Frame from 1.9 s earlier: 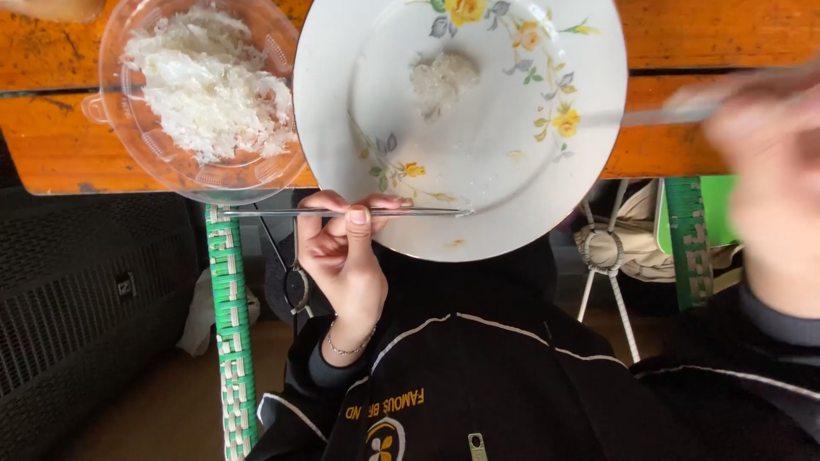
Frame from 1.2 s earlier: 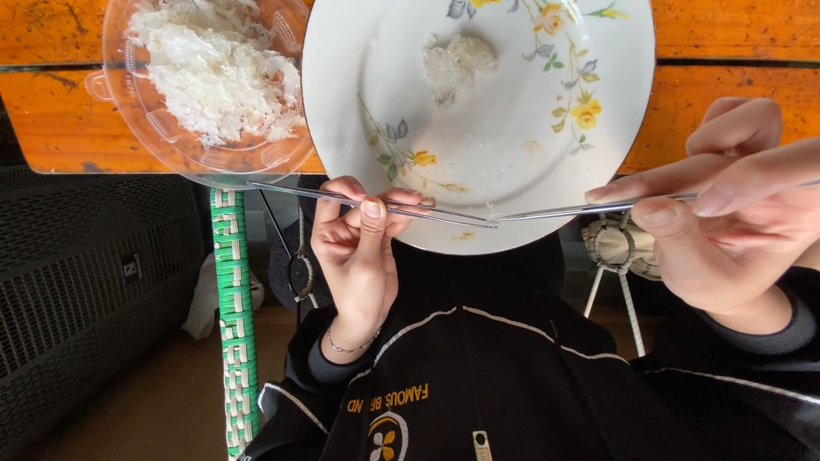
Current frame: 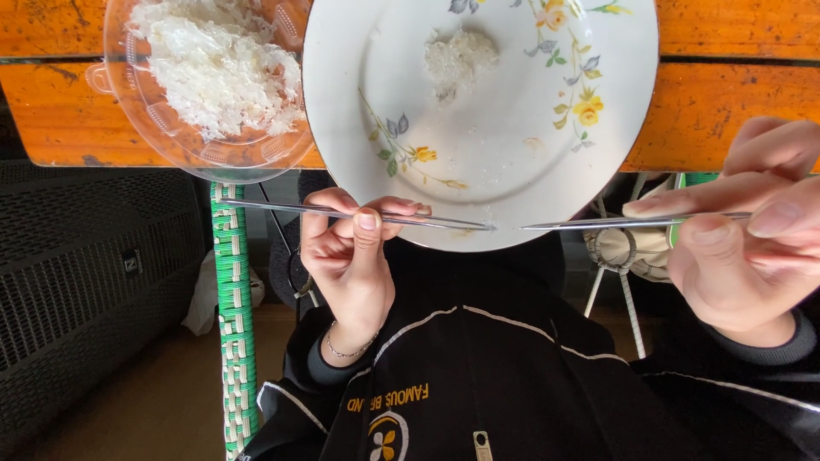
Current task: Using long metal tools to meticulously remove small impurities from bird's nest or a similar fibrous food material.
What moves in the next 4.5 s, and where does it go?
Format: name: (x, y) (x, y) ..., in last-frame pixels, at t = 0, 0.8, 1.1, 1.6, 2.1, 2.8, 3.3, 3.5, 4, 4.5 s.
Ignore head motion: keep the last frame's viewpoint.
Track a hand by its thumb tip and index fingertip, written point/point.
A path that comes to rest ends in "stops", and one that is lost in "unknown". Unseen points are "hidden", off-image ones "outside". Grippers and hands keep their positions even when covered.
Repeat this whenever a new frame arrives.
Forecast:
long metal tweezers: (357, 214) (381, 225) (372, 231) (378, 236) (370, 245) (373, 231) (371, 230) (370, 230) (376, 230) (377, 230)
long metal tweezers: (679, 220) (685, 182) (694, 199) (689, 213) (698, 237) (681, 231) (684, 231) (686, 230) (698, 231) (699, 234)
small translucent bird's nest strand: (491, 222) (477, 157) stops
left hand: (369, 212)/(358, 217) (399, 222)/(392, 223) (395, 229)/(381, 237) (391, 234)/(380, 243) (386, 244)/(371, 250) (381, 229)/(371, 235) (380, 228)/(367, 234) (379, 228)/(365, 232) (385, 232)/(373, 235) (387, 229)/(375, 233)
right hand: (704, 214)/(727, 217) (689, 177)/(745, 184) (691, 193)/(744, 203) (691, 203)/(737, 216) (720, 245)/(755, 250) (678, 238)/(658, 227) (681, 233)/(665, 238) (682, 227)/(665, 236) (694, 223)/(720, 246) (688, 229)/(706, 251)

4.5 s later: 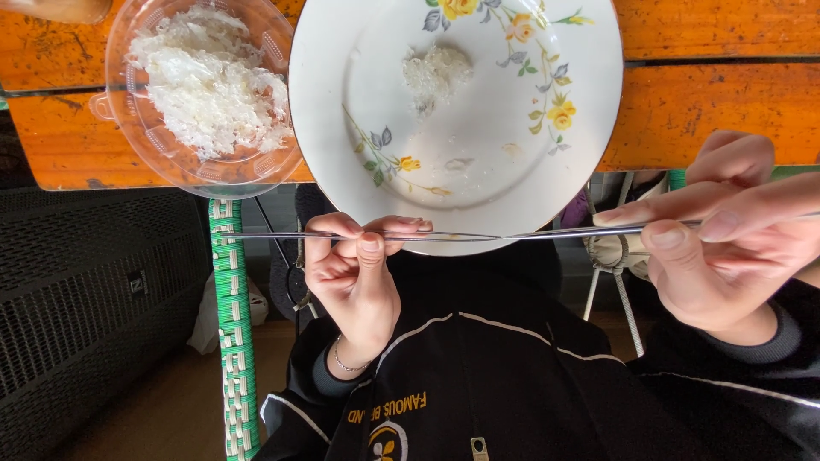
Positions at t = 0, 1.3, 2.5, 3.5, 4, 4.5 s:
long metal tweezers: (361, 236) (362, 235) (361, 235) (352, 234) (127, 203) (109, 228)
long metal tweezers: (666, 225) (664, 221) (663, 220) (658, 211) (645, 183) (654, 173)
left hand: (371, 234)/(360, 239) (370, 233)/(361, 237) (372, 233)/(359, 238) (359, 231)/(350, 235) (148, 184)/(143, 189) (133, 202)/(125, 208)
right hand: (655, 221)/(675, 242) (657, 213)/(688, 230) (654, 209)/(686, 226) (651, 200)/(684, 208) (672, 176)/(638, 182) (692, 172)/(672, 167)

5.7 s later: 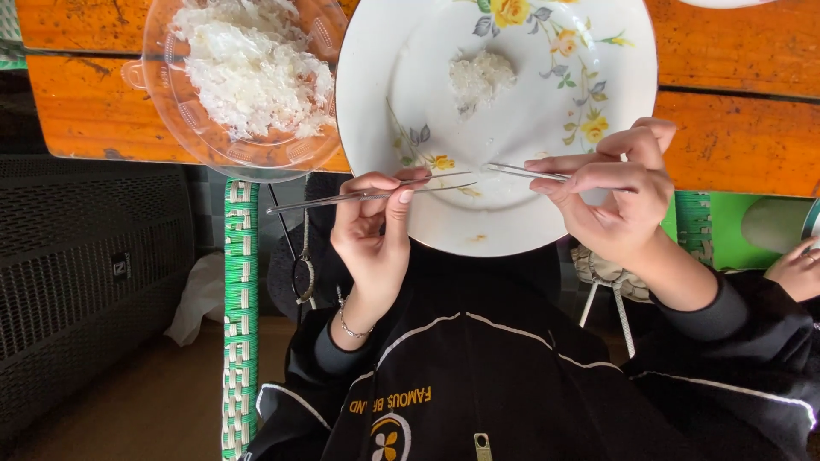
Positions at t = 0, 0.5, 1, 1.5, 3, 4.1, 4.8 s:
long metal tweezers: (372, 195) (388, 189) (379, 174) (379, 182) (390, 206) (389, 209) (391, 220)
long metal tweezers: (564, 178) (589, 164) (649, 214) (636, 198) (693, 193) (704, 236) (723, 231)
small translucent bird's nest strand: (488, 168) (493, 171) (505, 182) (510, 195) (527, 205) (531, 209) (541, 214)
left hand: (404, 191)/(397, 188) (418, 185)/(418, 190) (400, 172)/(393, 171) (393, 179)/(383, 179) (410, 205)/(410, 211) (411, 203)/(412, 221) (404, 214)/(395, 228)
right hand: (543, 168)/(563, 182) (567, 157)/(603, 167) (617, 209)/(659, 218) (604, 195)/(661, 198) (703, 174)/(766, 182) (727, 235)/(768, 240) (751, 217)/(811, 233)

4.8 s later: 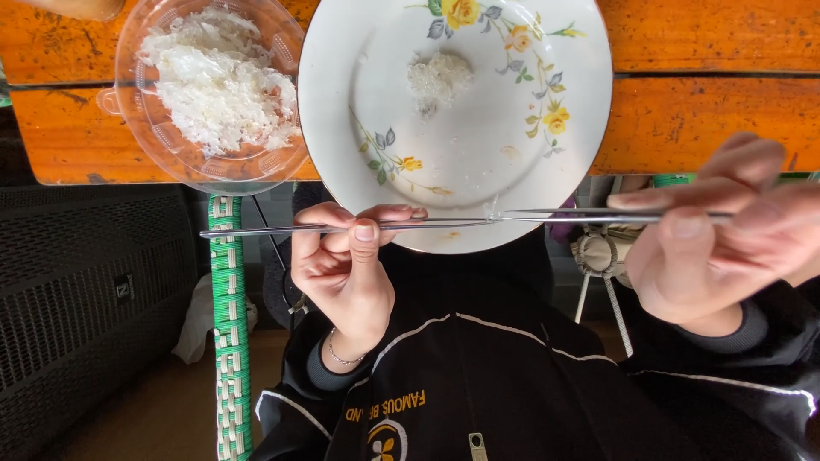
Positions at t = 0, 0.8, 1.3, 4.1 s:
long metal tweezers: (350, 227) (342, 236) (344, 235) (319, 228)
long metal tweezers: (666, 215) (636, 296) (658, 286) hidden
small translucent bird's nest strand: (496, 211) (492, 218) (493, 218) (453, 215)
left hand: (362, 220)/(356, 234) (356, 232)/(349, 239) (360, 228)/(353, 238) (326, 226)/(321, 232)
right hand: (691, 199)/(745, 211) (660, 316)/(630, 275) (676, 288)/(644, 248) outside

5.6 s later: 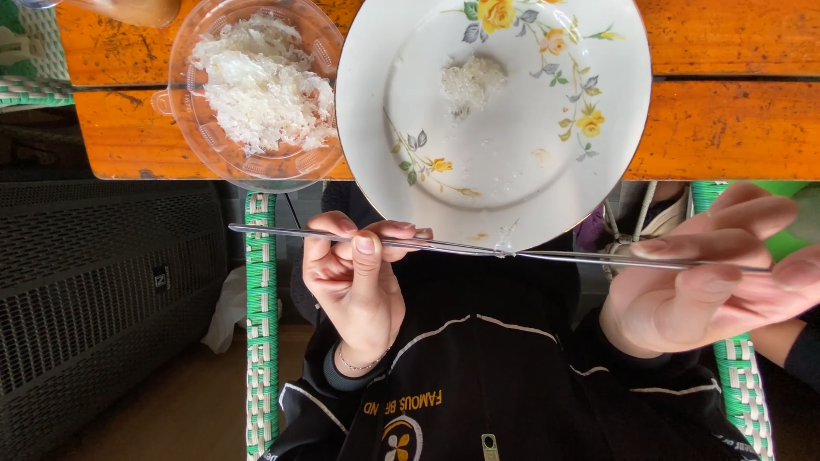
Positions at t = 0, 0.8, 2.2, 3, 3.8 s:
long metal tweezers: (365, 239) (363, 222) (217, 238) (307, 213) (298, 217)
long metal tweezers: (666, 264) (653, 208) (588, 131) (530, 195) (534, 199)
small translucent bird's nest strand: (505, 245) (508, 221) hidden hidden hidden
left hand: (364, 237)/(356, 237) (352, 222)/(349, 209) (227, 228)/(216, 218) (340, 203)/(331, 203) (327, 206)/(319, 207)
right hand: (726, 270)/(782, 255) (677, 193)/(728, 194) (567, 124)/(628, 110) (507, 192)/(541, 203) (512, 193)/(545, 212)

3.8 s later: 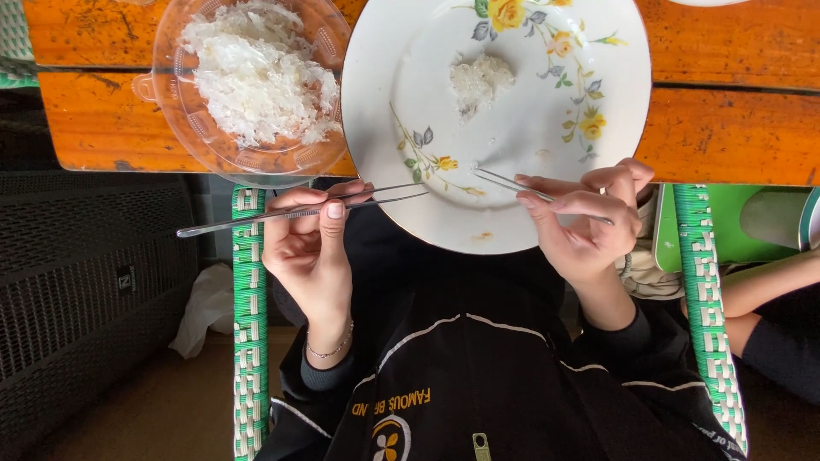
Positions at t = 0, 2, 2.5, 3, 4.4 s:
long metal tweezers: (304, 211) (287, 204) (272, 211) (185, 259) (236, 237)
long metal tweezers: (545, 196) hidden hidden (279, 13) (525, 208)
left hand: (335, 199)/(326, 201) (312, 194)/(303, 196) (295, 201)/(286, 203) (210, 241)/(202, 240) (261, 222)/(253, 223)

